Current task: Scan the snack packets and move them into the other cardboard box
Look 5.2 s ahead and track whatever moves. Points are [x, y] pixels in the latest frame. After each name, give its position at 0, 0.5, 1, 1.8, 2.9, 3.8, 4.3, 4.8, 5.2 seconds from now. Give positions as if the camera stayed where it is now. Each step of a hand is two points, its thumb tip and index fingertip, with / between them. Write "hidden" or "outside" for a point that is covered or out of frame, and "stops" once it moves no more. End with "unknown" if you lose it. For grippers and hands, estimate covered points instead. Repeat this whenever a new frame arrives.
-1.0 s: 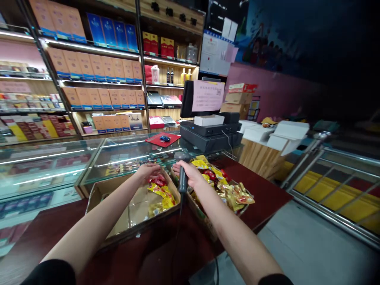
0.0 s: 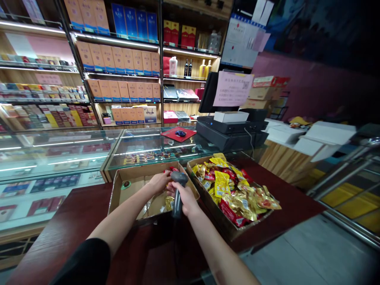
handheld barcode scanner: [178, 192] [176, 191] [168, 194] [167, 213] [162, 210] [185, 189] [251, 176] [249, 175] [194, 183]
yellow snack packet: hidden [154, 179] [152, 170] [161, 175] [158, 171] [161, 171] [227, 166] [233, 174] [237, 181]
left hand: [169, 186]/[172, 182] [154, 178]/[154, 179] [153, 172]/[153, 170] [161, 176]/[160, 175] [158, 173]/[159, 170] [162, 172]/[163, 170] [233, 170]/[228, 168] [210, 162]/[206, 159] [168, 171]/[166, 170]
right hand: [172, 182]/[173, 183] [169, 183]/[170, 184] [158, 190]/[160, 191] [157, 204]/[158, 208] [153, 205]/[155, 215] [176, 187]/[176, 184] [243, 172]/[239, 168] [243, 170]/[239, 166] [187, 180]/[186, 175]

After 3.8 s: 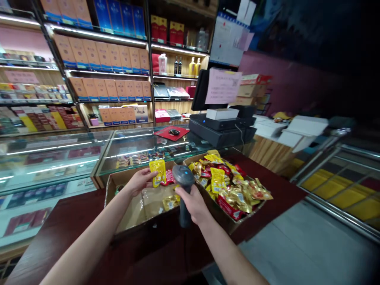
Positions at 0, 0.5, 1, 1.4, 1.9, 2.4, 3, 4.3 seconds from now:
handheld barcode scanner: [185, 188] [247, 171] [245, 170] [193, 182] [177, 190] [175, 189] hidden [163, 220]
yellow snack packet: [158, 172] [220, 162] [227, 170] [233, 176] stops
red snack packet: [169, 177] [169, 177] [169, 177] [169, 177] [163, 179] [158, 175] [159, 191] [150, 175]
left hand: [159, 173]/[160, 171] [229, 166]/[224, 164] [206, 160]/[202, 157] [164, 171]/[162, 170] [159, 175]/[159, 176] [156, 174]/[154, 172] [158, 190]/[157, 189] [151, 173]/[150, 174]
right hand: [175, 188]/[174, 184] [240, 167]/[235, 164] [239, 166]/[235, 162] [186, 179]/[184, 175] [170, 186]/[169, 184] [169, 185]/[167, 183] unknown

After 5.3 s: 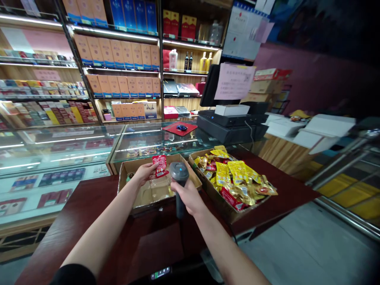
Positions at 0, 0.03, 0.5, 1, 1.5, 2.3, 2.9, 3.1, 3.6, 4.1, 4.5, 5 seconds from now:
handheld barcode scanner: [179, 184] [181, 181] [219, 164] [270, 170] [237, 162] [192, 175] [178, 175] [175, 178] [177, 183] [164, 202] stops
red snack packet: [160, 165] [160, 165] [198, 156] [244, 167] [245, 170] [247, 175] stops
red snack packet: [176, 170] [176, 170] [176, 170] [176, 170] [176, 170] [178, 170] [163, 170] [163, 171] [159, 170] stops
left hand: [160, 163]/[160, 165] [161, 163]/[161, 164] [202, 157]/[200, 156] [252, 168]/[246, 164] [202, 155]/[198, 153] [180, 171]/[175, 167] [161, 169]/[162, 166] [163, 165]/[162, 168] [159, 169]/[157, 170] [157, 164]/[156, 165] stops
right hand: [171, 183]/[172, 180] [173, 180]/[174, 177] [211, 160]/[211, 157] [263, 166]/[261, 164] [230, 159]/[228, 156] [185, 171]/[186, 170] [171, 173]/[169, 168] [169, 176]/[168, 171] [168, 180]/[169, 179] [152, 196]/[155, 199] [155, 196]/[158, 200] [156, 195]/[160, 200]

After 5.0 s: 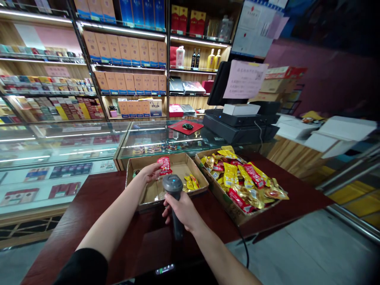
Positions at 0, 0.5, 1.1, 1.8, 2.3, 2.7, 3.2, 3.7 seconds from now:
handheld barcode scanner: [175, 199] [177, 195] [222, 158] [268, 160] [212, 165] [188, 172] [185, 172] [179, 178]
red snack packet: [164, 165] [164, 165] [198, 155] [243, 162] stops
gold snack packet: hidden hidden [182, 189] [182, 189] [182, 189] [177, 188] [168, 181] [159, 168]
left hand: [163, 165]/[163, 164] [163, 165]/[162, 164] [201, 153]/[199, 152] [233, 148]/[227, 147] [191, 160]/[188, 158] [179, 187]/[175, 185] [169, 175]/[167, 174] [156, 163]/[156, 162]
right hand: [164, 193]/[167, 198] [168, 189]/[169, 189] [213, 155]/[213, 154] [260, 155]/[260, 153] [205, 157]/[205, 156] [180, 167]/[180, 167] [178, 164]/[178, 162] [169, 173]/[170, 174]

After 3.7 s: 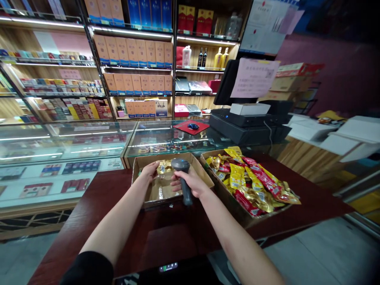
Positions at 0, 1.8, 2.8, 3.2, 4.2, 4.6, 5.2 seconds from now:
handheld barcode scanner: [183, 178] [182, 183] [180, 185] [180, 186] [250, 155] [269, 159] [218, 173]
gold snack packet: [164, 167] [168, 157] [168, 158] [168, 158] [226, 152] [239, 155] [237, 157]
left hand: [161, 162]/[161, 162] [169, 159]/[168, 156] unknown
right hand: [174, 173]/[175, 174] [172, 180]/[174, 185] [171, 181]/[173, 187] [170, 181]/[173, 188] [240, 149]/[239, 149] [259, 153]/[258, 152] [209, 165]/[209, 164]

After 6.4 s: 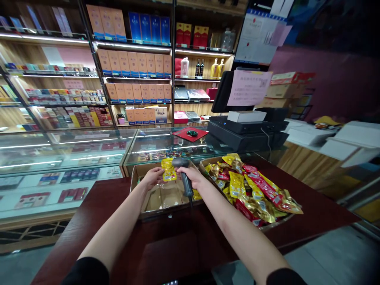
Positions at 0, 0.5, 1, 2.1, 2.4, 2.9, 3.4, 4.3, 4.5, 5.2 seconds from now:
handheld barcode scanner: [185, 175] [181, 175] [175, 196] [173, 201] [174, 199] [205, 174] [274, 170] [216, 187] [213, 190] [185, 180]
yellow snack packet: [169, 169] [165, 170] [165, 166] [165, 166] [165, 167] [184, 166] [249, 165] [245, 170] stops
yellow snack packet: [197, 194] [197, 194] [197, 194] [197, 194] [197, 194] [197, 194] [197, 194] [197, 194] [195, 191] [170, 175]
left hand: [167, 169]/[164, 171] [166, 170]/[162, 170] [163, 166]/[160, 167] [163, 167]/[161, 167] [163, 167]/[160, 168] [183, 166]/[178, 166] [253, 161]/[246, 158] [196, 188]/[194, 180] [194, 188]/[191, 181] [171, 177]/[171, 176]
right hand: [177, 170]/[176, 169] [173, 171]/[174, 171] [165, 191]/[167, 195] [163, 195]/[166, 201] [164, 195]/[166, 201] [198, 170]/[197, 167] [264, 165]/[263, 164] [209, 182]/[208, 178] [206, 186]/[205, 181] [176, 177]/[177, 176]

